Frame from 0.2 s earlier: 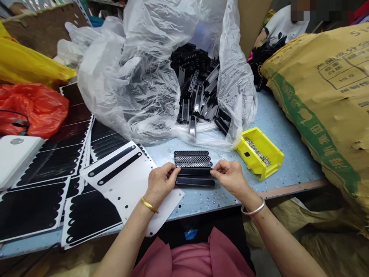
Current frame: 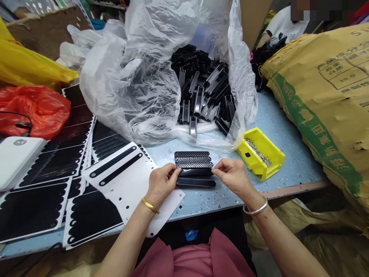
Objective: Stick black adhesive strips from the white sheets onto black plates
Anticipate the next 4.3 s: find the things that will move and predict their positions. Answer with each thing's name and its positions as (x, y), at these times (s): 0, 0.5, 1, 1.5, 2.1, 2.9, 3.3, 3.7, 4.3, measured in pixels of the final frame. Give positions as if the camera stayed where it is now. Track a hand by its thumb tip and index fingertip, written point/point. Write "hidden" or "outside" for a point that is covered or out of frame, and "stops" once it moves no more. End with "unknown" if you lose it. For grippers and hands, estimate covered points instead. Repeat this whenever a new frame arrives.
right hand: (213, 170)/(214, 173) (212, 170)/(214, 173) (212, 170)/(214, 174) (212, 168)/(214, 171) (211, 169)/(214, 172) (212, 170)/(215, 174) (216, 171)/(216, 174) (215, 171)/(210, 170) (228, 170)/(224, 171)

